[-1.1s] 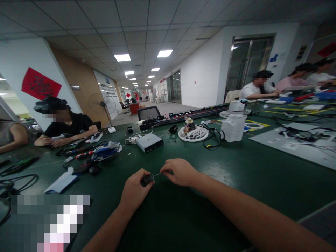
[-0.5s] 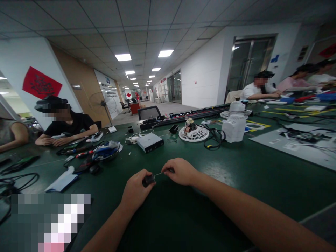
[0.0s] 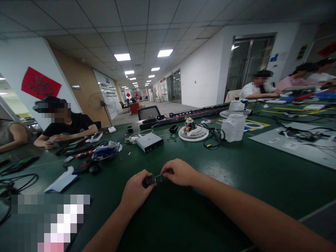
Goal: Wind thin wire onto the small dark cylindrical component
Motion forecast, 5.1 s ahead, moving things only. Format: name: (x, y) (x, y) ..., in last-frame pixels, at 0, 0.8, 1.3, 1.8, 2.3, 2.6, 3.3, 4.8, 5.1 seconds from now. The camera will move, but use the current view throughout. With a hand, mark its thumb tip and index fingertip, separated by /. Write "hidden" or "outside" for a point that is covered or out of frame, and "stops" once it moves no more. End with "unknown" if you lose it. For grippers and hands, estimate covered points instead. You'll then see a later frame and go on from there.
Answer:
small black-handled screwdriver: (165, 173) (163, 173) (164, 174) (163, 171) (165, 165) (165, 174) (160, 172) (164, 171) (163, 171)
left hand: (153, 183)/(153, 179) (152, 180)/(150, 174) (151, 179)/(148, 174) (154, 183)/(152, 177) (155, 183)/(152, 176) (155, 184)/(153, 177) (159, 189)/(156, 182) (152, 182)/(150, 177) (152, 182)/(151, 177)
right hand: (166, 175)/(161, 175) (162, 183)/(164, 180) (164, 179)/(163, 175) (164, 177)/(160, 178) (164, 172)/(163, 172) (164, 181)/(164, 179) (159, 182)/(159, 180) (165, 172)/(162, 172) (164, 173)/(161, 173)

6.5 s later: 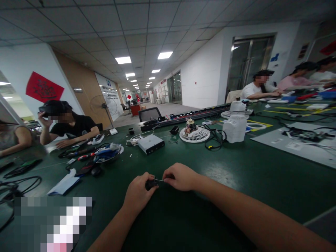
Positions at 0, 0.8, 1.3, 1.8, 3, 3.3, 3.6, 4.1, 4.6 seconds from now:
small black-handled screwdriver: (165, 180) (168, 170) (164, 174) (162, 175) (166, 175) (166, 174) (168, 179) (166, 171) (166, 172)
right hand: (167, 179)/(164, 181) (166, 183)/(168, 180) (162, 183)/(160, 181) (160, 184)/(160, 179) (167, 178)/(162, 179) (167, 176)/(164, 176) (167, 193)/(169, 184) (161, 178)/(157, 178) (160, 180)/(159, 180)

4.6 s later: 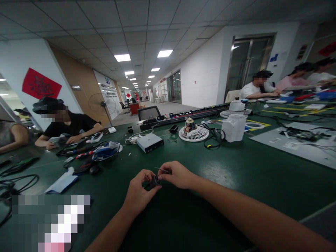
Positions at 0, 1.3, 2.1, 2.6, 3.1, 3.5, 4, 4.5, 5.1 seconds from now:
left hand: (158, 186)/(153, 182) (152, 181)/(148, 176) (153, 183)/(150, 179) (154, 183)/(152, 180) (153, 184)/(152, 180) (154, 185)/(154, 180) (155, 186)/(153, 180) (158, 190)/(153, 186) (157, 187)/(152, 185)
right hand: (159, 179)/(158, 178) (165, 173)/(160, 171) (166, 177)/(161, 177) (165, 177)/(161, 177) (167, 175)/(166, 175) (161, 181)/(165, 178) (164, 182)/(161, 176) (161, 180)/(159, 179) (160, 180)/(159, 179)

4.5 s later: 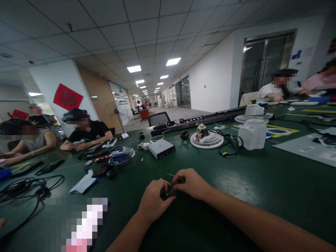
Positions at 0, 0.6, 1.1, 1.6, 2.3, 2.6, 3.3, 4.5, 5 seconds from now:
small dark cylindrical component: (167, 193) (166, 192) (166, 187) (163, 187) (164, 189) (164, 190) (164, 189) (159, 185) (165, 189)
small black-handled screwdriver: (177, 178) (176, 182) (176, 182) (177, 180) (178, 183) (178, 185) (178, 185) (176, 178) (176, 175)
left hand: (172, 198)/(167, 193) (171, 194)/(166, 192) (169, 192)/(164, 189) (166, 191)/(163, 187) (167, 194)/(164, 189) (167, 193)/(164, 189) (167, 193)/(164, 189) (161, 189)/(161, 183) (168, 193)/(166, 190)
right hand: (175, 188)/(172, 186) (174, 188)/(173, 186) (173, 185)/(172, 182) (179, 181)/(176, 182) (181, 185)/(177, 185) (180, 188)/(176, 188) (180, 187)/(177, 188) (175, 185)/(174, 186) (172, 188)/(171, 183)

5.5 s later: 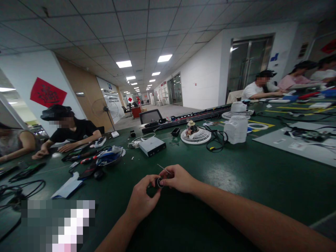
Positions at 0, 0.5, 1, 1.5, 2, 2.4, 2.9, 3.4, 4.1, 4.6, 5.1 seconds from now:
small dark cylindrical component: (157, 183) (154, 185) (156, 186) (161, 190) (152, 178) (152, 181) (153, 183) (152, 183) (157, 187) (157, 189) (155, 189)
small black-handled screwdriver: (167, 171) (165, 177) (165, 178) (167, 182) (167, 170) (168, 175) (169, 176) (169, 177) (167, 176) (167, 176) (166, 182)
left hand: (158, 189)/(155, 189) (158, 187)/(155, 186) (158, 190)/(154, 191) (160, 195)/(158, 196) (151, 183)/(149, 182) (153, 185)/(155, 177) (154, 187)/(156, 176) (154, 186)/(155, 175) (160, 191)/(164, 177) (160, 193)/(164, 180) (160, 192)/(163, 184)
right hand: (160, 185)/(159, 179) (163, 180)/(161, 179) (161, 185)/(163, 180) (165, 194)/(164, 186) (167, 172)/(165, 173) (169, 177)/(165, 177) (170, 177)/(168, 175) (167, 186)/(168, 179) (164, 185)/(162, 180) (165, 186)/(164, 181) (163, 186)/(160, 179)

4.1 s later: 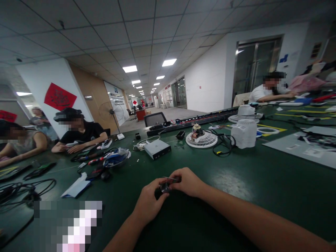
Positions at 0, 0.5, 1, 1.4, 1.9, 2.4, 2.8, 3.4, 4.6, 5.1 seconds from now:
small dark cylindrical component: (162, 190) (162, 192) (161, 193) (163, 190) (157, 186) (157, 187) (158, 186) (160, 190) (152, 183) (158, 187)
left hand: (166, 194)/(170, 180) (166, 197)/(170, 183) (166, 196)/(169, 187) (166, 193)/(170, 185) (160, 189)/(161, 182) (160, 189)/(162, 182) (160, 189)/(162, 183) (162, 192)/(165, 186) (155, 186)/(153, 179) (161, 190)/(160, 177)
right hand: (170, 188)/(167, 184) (170, 190)/(169, 185) (169, 190)/(166, 182) (172, 189)/(164, 180) (177, 182)/(170, 183) (175, 181)/(170, 181) (174, 184)/(170, 183) (174, 184)/(169, 184) (174, 188)/(171, 188) (169, 183)/(168, 180)

